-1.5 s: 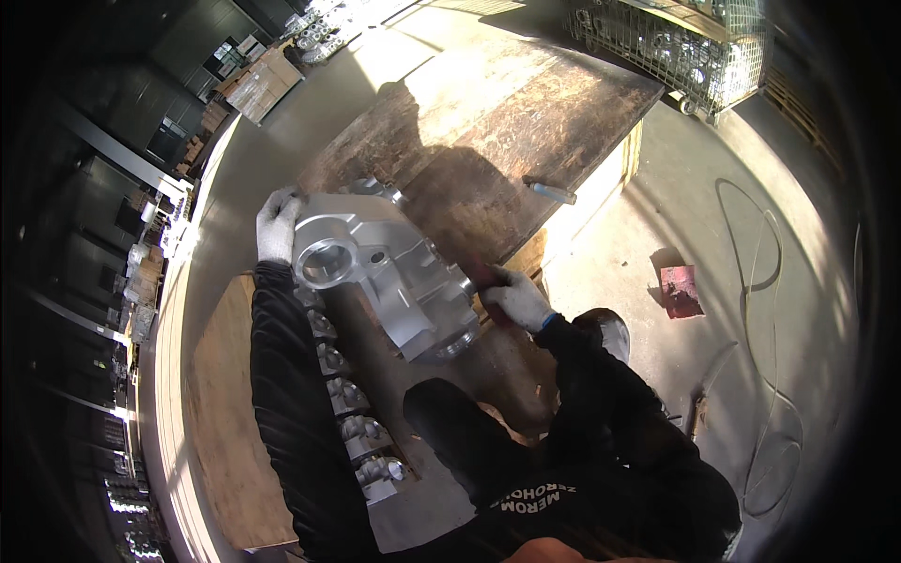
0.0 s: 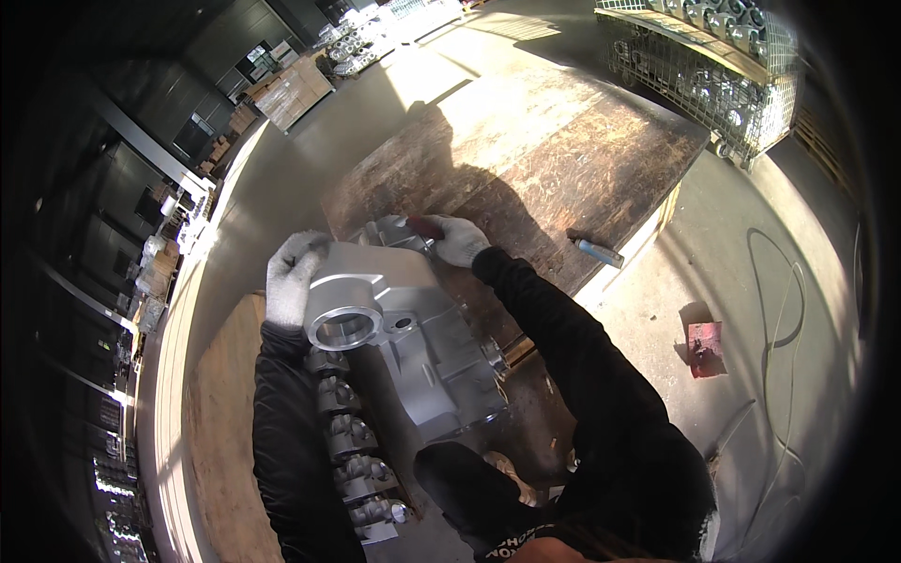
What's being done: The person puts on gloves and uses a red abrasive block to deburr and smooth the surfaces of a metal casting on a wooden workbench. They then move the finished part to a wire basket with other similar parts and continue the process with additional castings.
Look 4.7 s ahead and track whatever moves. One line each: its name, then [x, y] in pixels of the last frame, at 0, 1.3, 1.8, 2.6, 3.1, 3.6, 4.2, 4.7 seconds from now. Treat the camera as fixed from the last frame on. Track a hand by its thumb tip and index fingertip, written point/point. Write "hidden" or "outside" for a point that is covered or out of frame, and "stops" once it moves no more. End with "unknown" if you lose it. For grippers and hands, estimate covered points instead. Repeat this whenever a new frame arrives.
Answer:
silver metal casting: [401, 331] [410, 331] [372, 346] [357, 331] [354, 356] [391, 379] outside [232, 560]
red abrasive block: [425, 227] [655, 387] hidden hidden hidden hidden hidden hidden
left hand: [317, 255]/[325, 240] [322, 242]/[330, 227] [342, 256]/[328, 238] [367, 312]/[382, 330] [322, 390]/[340, 391] outside [281, 532]/[333, 544] [188, 525]/[217, 527]
right hand: [437, 243]/[423, 222] [656, 380]/[671, 355] [637, 289]/[639, 269] [443, 318]/[436, 350] [411, 301]/[420, 320] [369, 296]/[398, 300] [353, 528]/[377, 512] [203, 530]/[207, 516]

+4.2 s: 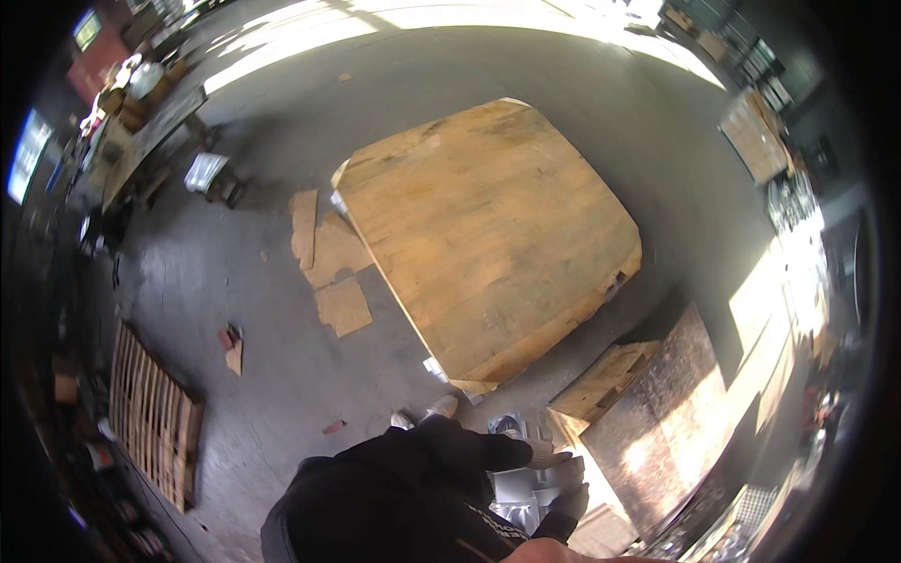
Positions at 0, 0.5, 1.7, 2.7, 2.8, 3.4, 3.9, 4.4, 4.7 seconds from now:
silver metal casting: [518, 476] [463, 361] [363, 135] [372, 142] [374, 142] [390, 163] [389, 162] [386, 137] [432, 127]
left hand: [562, 459]/[543, 463] [525, 367]/[520, 375] [375, 149]/[373, 156] [341, 199]/[349, 204] [342, 197]/[351, 205] [351, 217]/[356, 221] [337, 216]/[341, 218] [365, 153]/[369, 160] [428, 143]/[430, 146]
right hand: [571, 486]/[576, 488] [537, 398]/[543, 387] [406, 131]/[414, 144] [407, 127]/[412, 139] [409, 129]/[416, 141] [414, 137]/[423, 153] [403, 137]/[407, 153] [413, 136]/[406, 156] [467, 132]/[457, 145]

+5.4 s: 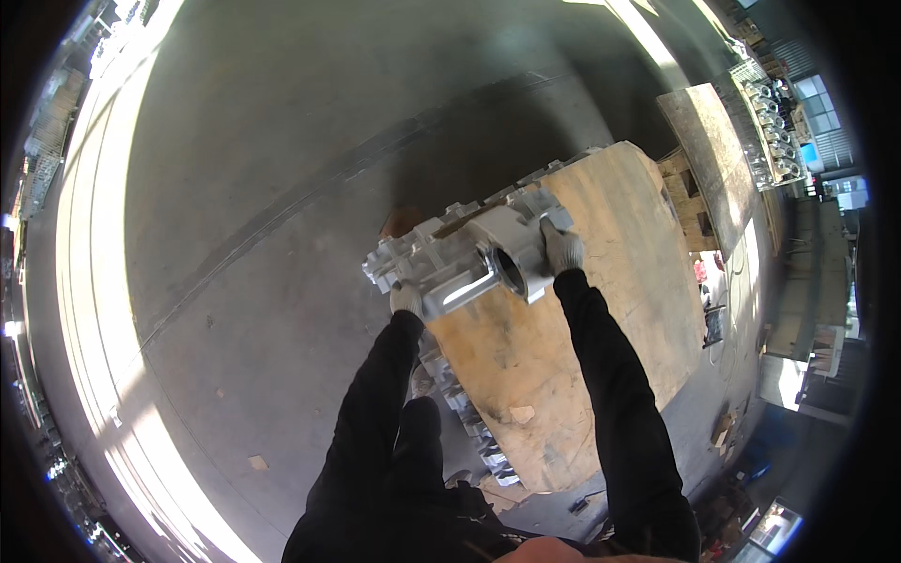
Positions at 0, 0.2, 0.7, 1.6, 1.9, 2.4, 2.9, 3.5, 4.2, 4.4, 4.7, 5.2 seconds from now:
silver metal casting: [472, 256] [472, 259] [473, 257] [479, 255] [480, 258] [491, 263] stops
left hand: [402, 277]/[413, 279] [405, 281]/[412, 282] [401, 273]/[410, 276] [395, 269]/[404, 266] [380, 280]/[389, 282] [384, 443]/[376, 437] [500, 497]/[494, 483] [607, 471]/[600, 465] [656, 448]/[648, 441] [670, 424]/[660, 421] [737, 355]/[731, 353] [742, 343]/[734, 342]
right hand: [541, 220]/[544, 236] [545, 223]/[547, 240] [545, 226]/[544, 242] [539, 215]/[537, 234] [547, 372]/[556, 363] [474, 548]/[477, 545] [446, 558]/[448, 555] [560, 547]/[559, 545] [698, 475]/[697, 473] [726, 445]/[725, 441] [713, 447]/[710, 448] [753, 382]/[751, 380]

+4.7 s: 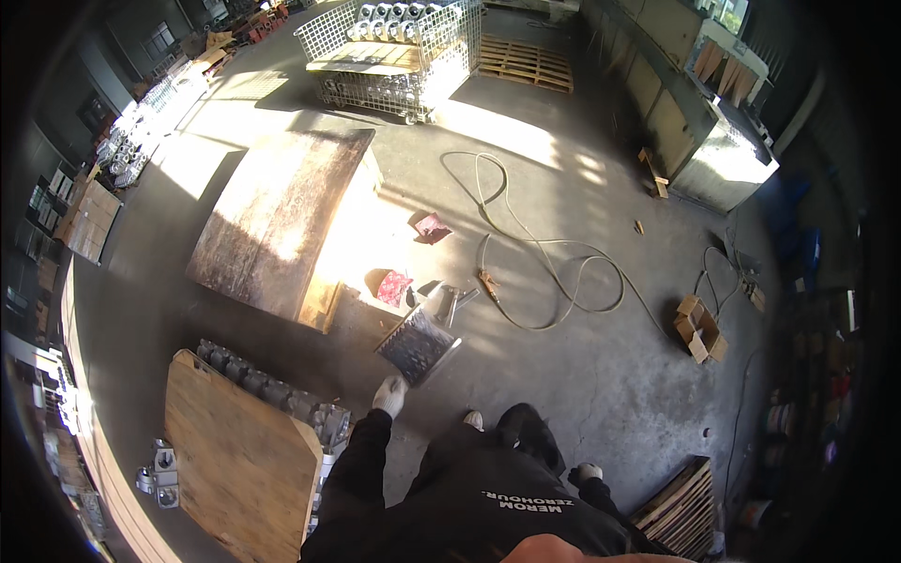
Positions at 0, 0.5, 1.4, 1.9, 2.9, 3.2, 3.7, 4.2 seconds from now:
silver metal casting: hidden hidden [442, 22] [442, 22] [459, 48] [458, 45] [430, 51] [392, 49]
left hand: [400, 382]/[398, 383] [432, 337]/[427, 346] [381, 136]/[382, 141] [379, 145]/[382, 149] [444, 65]/[449, 68] [438, 60]/[443, 62] [411, 54]/[413, 59] [369, 49]/[370, 55]
right hand: [570, 469]/[569, 469] [601, 298]/[597, 298] [534, 125]/[535, 130] [474, 47]/[474, 50] [464, 24]/[469, 28] [461, 24]/[468, 28] [435, 27]/[437, 34] [395, 25]/[397, 34]

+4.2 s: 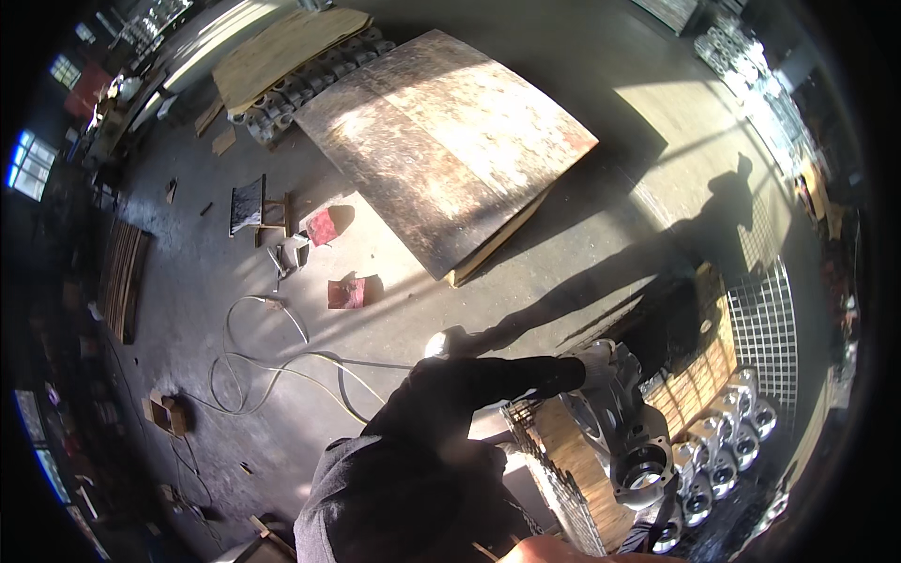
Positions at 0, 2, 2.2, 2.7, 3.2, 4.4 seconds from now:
silver metal casting: [619, 422] [343, 113] stops
silver metal casting: [690, 483] [690, 483] [690, 483] [690, 483] [690, 483] [632, 508]
left hand: [613, 366]/[605, 363] [295, 243]/[297, 241] [316, 229]/[318, 228] [470, 273]/[472, 271] [597, 448]/[600, 448] [616, 473]/[607, 479]
right hand: [664, 460]/[650, 452] [395, 174]/[397, 176] [449, 243]/[448, 246] [578, 491]/[581, 489] outside [642, 539]/[639, 536]

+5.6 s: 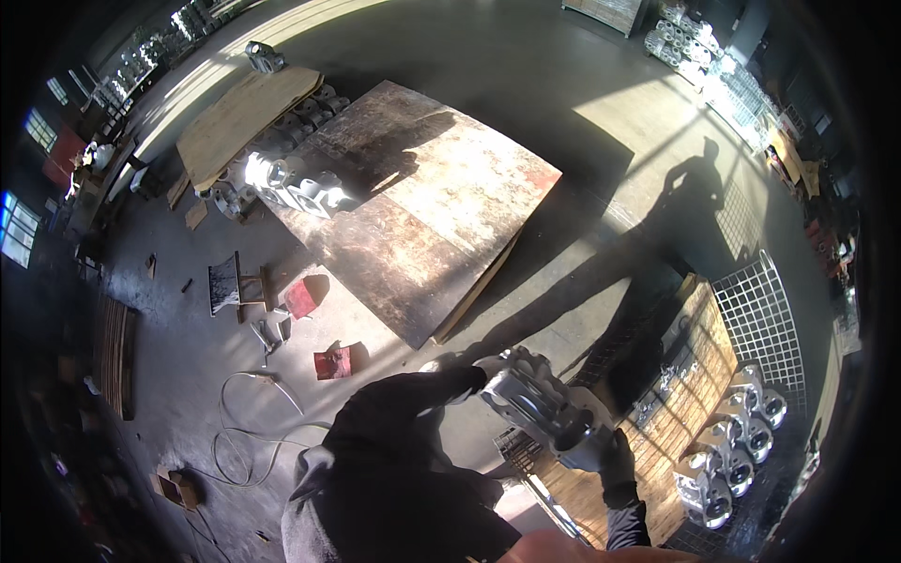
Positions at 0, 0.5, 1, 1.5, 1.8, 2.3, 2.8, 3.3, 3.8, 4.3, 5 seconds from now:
silver metal casting: [546, 408] [406, 284] [397, 282] [389, 293] [389, 293] [389, 293] [389, 293] [389, 293] [389, 293] [389, 293] [382, 290]
silver metal casting: [703, 490] [703, 490] [703, 490] [703, 490] [703, 490] [707, 491] [705, 490] [681, 471] [670, 411] [645, 348] [406, 81]
left hand: [535, 359]/[528, 375] [376, 223]/[373, 222] [385, 256]/[382, 244] [490, 280]/[493, 274] [637, 384]/[637, 382] [684, 460]/[676, 463] [696, 457]/[683, 465] [655, 428]/[641, 437] [629, 351]/[616, 362] [633, 309]/[622, 325] [391, 228]/[366, 216]
right hand: [612, 436]/[606, 429] [408, 283]/[405, 280] [498, 359]/[504, 355] [595, 516]/[613, 524] [563, 547]/outside [541, 556]/outside [538, 561]/outside [545, 561]/outside [654, 482]/[652, 489] [692, 415]/[677, 413] [416, 105]/[407, 111]

